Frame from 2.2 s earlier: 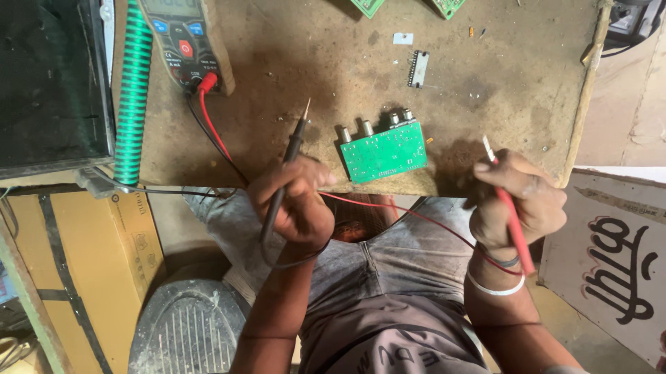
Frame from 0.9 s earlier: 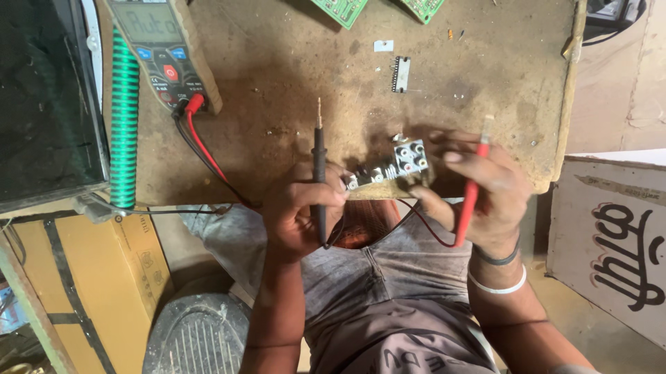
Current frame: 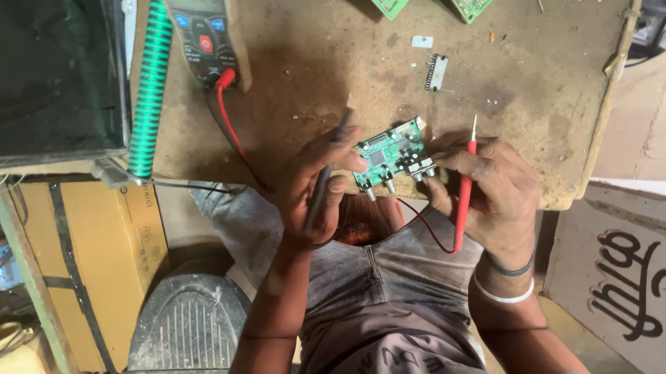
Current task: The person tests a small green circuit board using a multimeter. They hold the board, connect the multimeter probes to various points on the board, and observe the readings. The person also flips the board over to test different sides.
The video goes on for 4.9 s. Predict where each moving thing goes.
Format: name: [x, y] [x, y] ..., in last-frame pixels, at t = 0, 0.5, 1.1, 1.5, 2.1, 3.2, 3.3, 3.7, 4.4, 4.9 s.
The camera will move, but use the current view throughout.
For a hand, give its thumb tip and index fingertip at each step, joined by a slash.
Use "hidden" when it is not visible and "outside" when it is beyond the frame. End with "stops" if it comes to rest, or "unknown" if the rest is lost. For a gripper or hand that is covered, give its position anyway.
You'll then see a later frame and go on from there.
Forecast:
small green circuit board: [392, 155] [382, 158] [387, 143] [381, 139] [385, 151] [385, 160] [385, 164] [387, 169] [384, 153] [412, 142]
black multimeter probe: [329, 166] [313, 182] [325, 177] [295, 173] [314, 166] [324, 170] [329, 169] [339, 172] [346, 177] [310, 166]
red multimeter probe: [465, 187] [454, 193] [449, 196] [501, 200] [472, 199] [466, 198] [470, 195] [440, 180] [437, 205] [452, 208]
left hand: [341, 174]/[347, 149] [348, 172]/[349, 165] [339, 176]/[345, 157] [314, 170]/[331, 148] [336, 159]/[347, 134] [347, 164]/[355, 138] [350, 163]/[357, 139] [358, 166]/[367, 142] [364, 170]/[374, 150] [343, 161]/[348, 143]
right hand: [423, 179]/[446, 159] [413, 184]/[432, 164] [407, 197]/[428, 164] [515, 199]/[443, 152] [437, 185]/[444, 176] [426, 174]/[433, 145] [430, 170]/[438, 145] [417, 159]/[432, 135] [409, 192]/[428, 181] [423, 183]/[443, 187]

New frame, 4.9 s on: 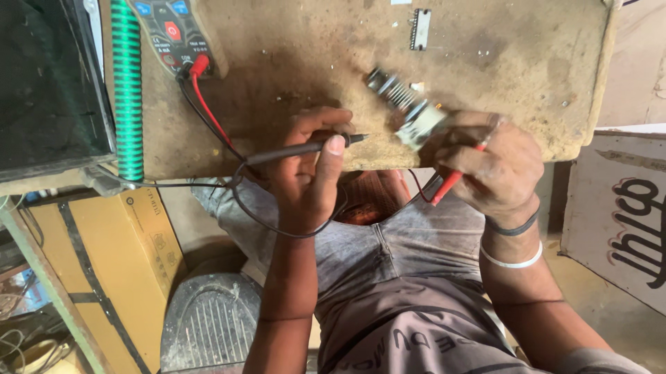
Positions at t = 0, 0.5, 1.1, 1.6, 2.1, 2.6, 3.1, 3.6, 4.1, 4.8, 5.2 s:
small green circuit board: [408, 107] [408, 131] [405, 124] [414, 120] [414, 107] [405, 100] [402, 97] [410, 101] [436, 112] [423, 118] [392, 123]
black multimeter probe: [304, 149] [346, 178] [347, 186] [334, 181] [336, 183] [333, 184] [323, 183] [330, 184] [335, 182] [340, 200] [347, 208]
red multimeter probe: [460, 171] [446, 179] [458, 157] [473, 153] [501, 149] [492, 159] [449, 160] [486, 163] [527, 161] [506, 173] [458, 182]
left hand: [338, 139]/[341, 119] [386, 140]/[378, 116] [388, 145]/[379, 124] [372, 154]/[349, 131] [374, 155]/[355, 134] [381, 159]/[353, 137] [380, 171]/[350, 148] [381, 167]/[354, 147] [375, 159]/[358, 141] [390, 174]/[381, 154] [400, 182]/[396, 162]
right hand: [426, 150]/[448, 151] [397, 186]/[431, 150] [425, 145]/[454, 128] [448, 121]/[459, 105] [472, 105]/[477, 88] [455, 125]/[475, 101] [426, 132]/[448, 124] [452, 131]/[485, 121] [483, 123]/[521, 116] [465, 146]/[491, 130] [417, 158]/[444, 143]

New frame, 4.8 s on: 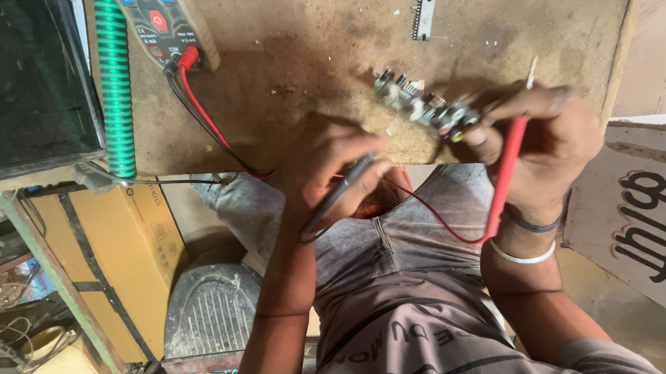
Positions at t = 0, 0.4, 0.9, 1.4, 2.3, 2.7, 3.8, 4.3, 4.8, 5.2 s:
small green circuit board: [425, 104] [392, 110] [390, 111] [395, 113] [394, 106] [394, 106] [392, 102] [397, 104] stops
black multimeter probe: [339, 191] [346, 199] [343, 206] [344, 201] [358, 211] [360, 209] [365, 203] [372, 201] [370, 198] [364, 191]
red multimeter probe: [511, 161] [462, 170] [461, 168] [471, 166] [460, 170] [459, 169] [449, 174] [454, 177] [450, 177] [440, 174]
left hand: [391, 164]/[381, 143] [401, 172]/[396, 151] [402, 170]/[406, 151] [404, 168]/[400, 148] [406, 157]/[398, 151] [402, 158]/[400, 150] [395, 149]/[387, 147] [398, 147]/[387, 142] [392, 149]/[383, 144] [397, 152]/[383, 152]
right hand: [469, 133]/[496, 116] [418, 146]/[447, 130] [418, 143]/[446, 130] [426, 145]/[455, 127] [421, 152]/[444, 134] [421, 152]/[441, 135] [412, 158]/[440, 142] [409, 160]/[443, 147] [413, 152]/[440, 147] [410, 153]/[436, 147]

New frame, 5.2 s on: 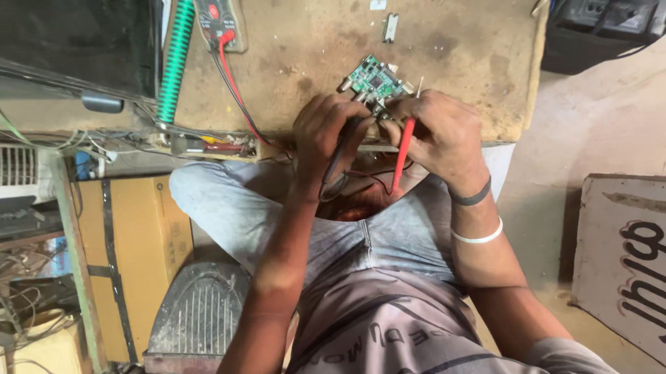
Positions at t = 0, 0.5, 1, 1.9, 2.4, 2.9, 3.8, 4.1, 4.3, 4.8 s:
small green circuit board: [376, 84] [379, 85] [387, 105] [394, 103] [376, 94] [370, 99] [367, 98] stops
black multimeter probe: [342, 145] [347, 150] [339, 154] [335, 142] [327, 99] [340, 106] [301, 100] [289, 95] [293, 98] [294, 99]
red multimeter probe: [406, 140] [408, 143] [446, 147] [466, 137] [418, 138] [414, 142] [413, 141] [413, 144] [443, 141] [488, 122]
left hand: [373, 117]/[361, 112] [370, 119]/[364, 117] [362, 119]/[359, 115] [364, 110]/[355, 103] [356, 88]/[347, 61] [353, 86]/[351, 63] [325, 92]/[325, 82] [311, 90]/[317, 77] [320, 90]/[324, 79] [321, 93]/[326, 82]
right hand: [384, 122]/[402, 114] [387, 124]/[405, 115] [419, 117]/[439, 111] [434, 105]/[453, 99] [405, 111]/[409, 99] [403, 118]/[400, 105] [393, 123]/[397, 109] [395, 121]/[398, 112] [414, 113]/[426, 108] [496, 99]/[457, 84]

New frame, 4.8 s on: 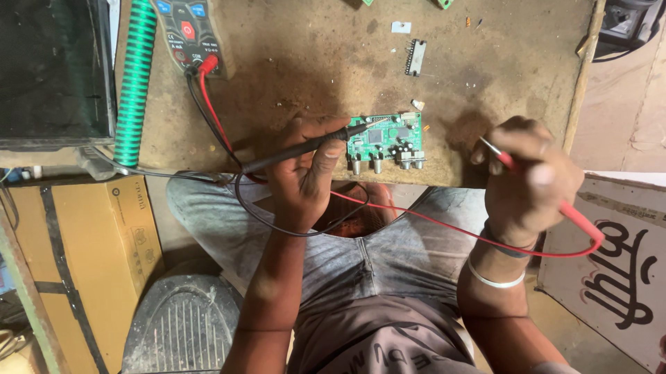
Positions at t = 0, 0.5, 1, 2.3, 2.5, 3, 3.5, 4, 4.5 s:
black multimeter probe: [305, 148] [309, 142] [312, 142] [342, 138] [345, 137] [347, 138] [341, 138] [338, 144] [382, 139]
red multimeter probe: [543, 194] [495, 174] [504, 158] [450, 159] [436, 158] [436, 151] [441, 146] [494, 174] [505, 163]
small white component: [417, 104] [417, 104] [417, 104] [417, 104] hidden hidden hidden [456, 136] [458, 137]
left hand: [338, 141]/[340, 124] [336, 136]/[338, 111] [340, 134]/[341, 114] [362, 150]/[372, 100] [358, 152]/[373, 104] [360, 155]/[378, 107] [361, 152]/[371, 102] [378, 153]/[373, 117] [417, 152]/[413, 114]
right hand: [558, 175]/[500, 138] [455, 157]/[479, 136] [473, 135]/[493, 114] [429, 135]/[430, 119] [421, 137]/[423, 118] [429, 125]/[436, 120] [436, 120]/[455, 118] [468, 132]/[501, 134] [463, 145]/[511, 129]

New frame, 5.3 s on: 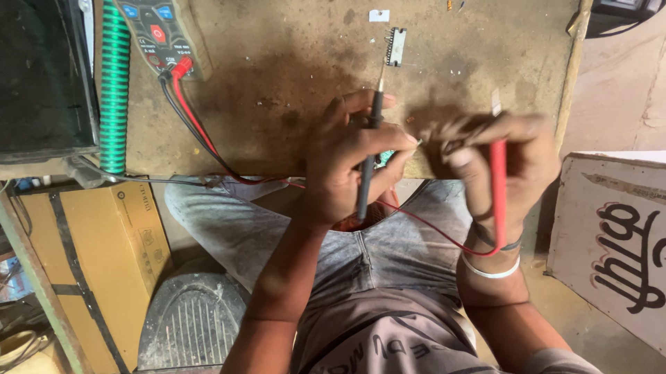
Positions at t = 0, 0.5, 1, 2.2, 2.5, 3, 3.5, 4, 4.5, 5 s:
small green circuit board: [382, 145] [370, 131] [387, 148] [382, 155] [380, 155] [383, 150] [381, 145] [389, 157] [393, 145] [382, 129]
black multimeter probe: [370, 149] [390, 152] [384, 151] [386, 154] [382, 155] [385, 154] [376, 140] [383, 156] [387, 154] [380, 148]
red multimeter probe: [497, 179] [481, 177] [480, 177] [464, 183] [462, 181] [448, 185] [438, 181] [454, 191] [448, 182] [456, 177]
small white component: [420, 141] [433, 147] [427, 146] [423, 151] [420, 150] [415, 154] [415, 145] [418, 140] [421, 136] [425, 131]
left hand: [412, 149]/[411, 138] [424, 149]/[428, 136] [418, 153]/[417, 130] [411, 155]/[415, 146] [409, 155]/[416, 143] [409, 150]/[417, 134] [409, 141]/[407, 123] [420, 151]/[419, 129] [423, 142]/[418, 126] [419, 136]/[412, 121]
right hand: [451, 149]/[479, 133] [430, 154]/[464, 140] [432, 149]/[461, 143] [423, 151]/[450, 147] [422, 153]/[449, 146] [413, 156]/[440, 150] [414, 139]/[442, 145] [433, 150]/[453, 152] [428, 144]/[452, 145] [426, 143]/[456, 142]

